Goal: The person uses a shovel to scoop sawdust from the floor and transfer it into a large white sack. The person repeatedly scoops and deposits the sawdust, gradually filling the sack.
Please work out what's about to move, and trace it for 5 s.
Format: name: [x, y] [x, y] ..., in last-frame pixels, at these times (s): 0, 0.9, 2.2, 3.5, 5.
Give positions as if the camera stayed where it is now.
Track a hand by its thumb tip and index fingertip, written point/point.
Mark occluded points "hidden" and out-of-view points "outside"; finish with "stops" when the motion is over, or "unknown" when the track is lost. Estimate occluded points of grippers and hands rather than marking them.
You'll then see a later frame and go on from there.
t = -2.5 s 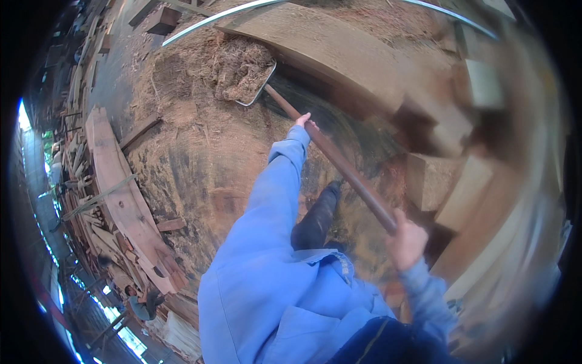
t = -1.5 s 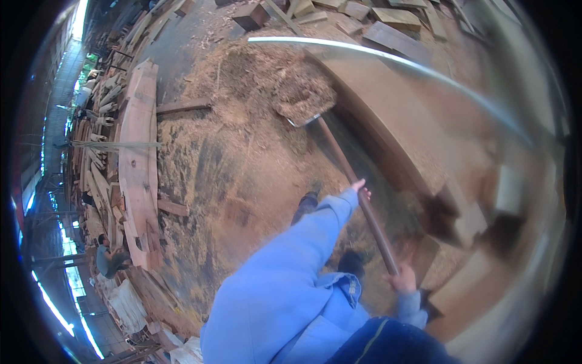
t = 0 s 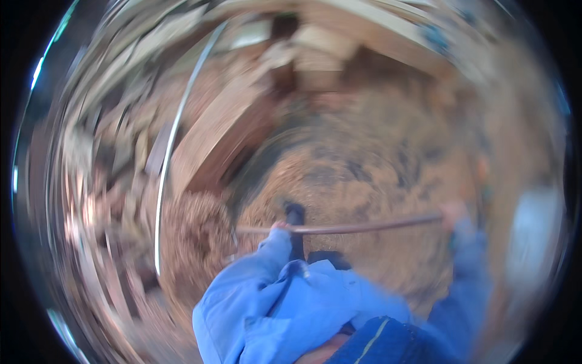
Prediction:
metal shovel with wooden handle: [300, 229] [414, 267] [505, 276] hidden [544, 270]
scoop of sawdust: [195, 232] [424, 283] [545, 244] hidden hidden
left hand: [275, 219]/[277, 223] [362, 232]/[360, 234] [496, 260]/[495, 260] unknown
right hand: [444, 216]/[442, 210] [478, 296]/[481, 291] [476, 352]/[477, 351] [515, 282]/[514, 283] [500, 311]/[500, 313]

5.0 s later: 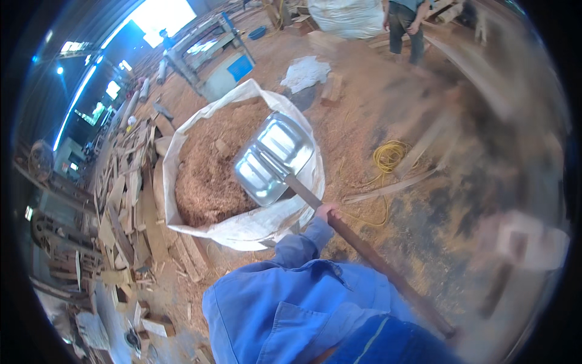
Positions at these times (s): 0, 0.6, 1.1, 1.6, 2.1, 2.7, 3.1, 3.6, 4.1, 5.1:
metal shovel with wooden handle: [312, 199] [375, 216] [443, 341] outside hidden hidden hidden hidden hidden hidden
left hand: [333, 202]/[331, 209] [386, 220]/[382, 223] [428, 287]/[426, 288] [450, 339]/[448, 339] outside unknown
right hand: [451, 335]/[455, 330] outside unknown

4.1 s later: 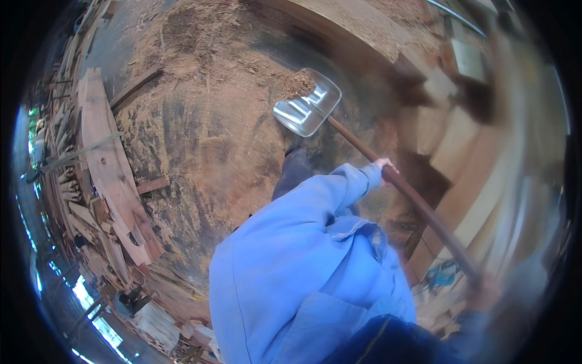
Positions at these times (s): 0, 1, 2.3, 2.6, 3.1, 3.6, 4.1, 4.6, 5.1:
metal shovel with wooden handle: [368, 153] [272, 98] [191, 111] [196, 99] [287, 92] [318, 42] [274, 5] [252, 35] [270, 102]
left hand: [391, 164]/[392, 166] [314, 105]/[314, 105] [226, 119]/[224, 120] [238, 101]/[237, 104] [327, 126]/[324, 126] [345, 71]/[348, 75] [300, 32]/[300, 35] [292, 55]/[297, 62] [309, 122]/[307, 124]
right hand: [475, 284]/[483, 270] [425, 252]/[427, 236] [229, 230]/[227, 217] [240, 256]/[237, 235] [311, 333]/[321, 323] [490, 127]/[488, 113] [449, 35]/[440, 17] [440, 92]/[432, 68] [348, 248]/[369, 216]

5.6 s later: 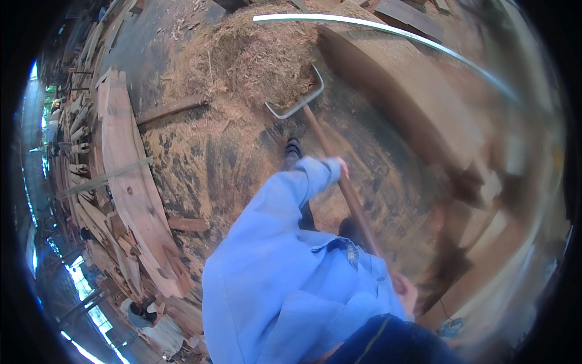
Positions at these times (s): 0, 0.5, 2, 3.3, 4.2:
metal shovel with wooden handle: [327, 150] [291, 96] [260, 183] [216, 300] [231, 347]
scoop of sawdust: [284, 80] [262, 41] [258, 90] [251, 328] outside
left hand: [346, 165]/[345, 167] [306, 107]/[303, 111] [277, 161]/[273, 163] [243, 281]/[242, 280] [245, 342]/[245, 342]
right hand: [386, 287]/[395, 274] [328, 218]/[341, 211] [255, 298]/[259, 297] [169, 309]/[172, 310] [175, 323]/[175, 324]

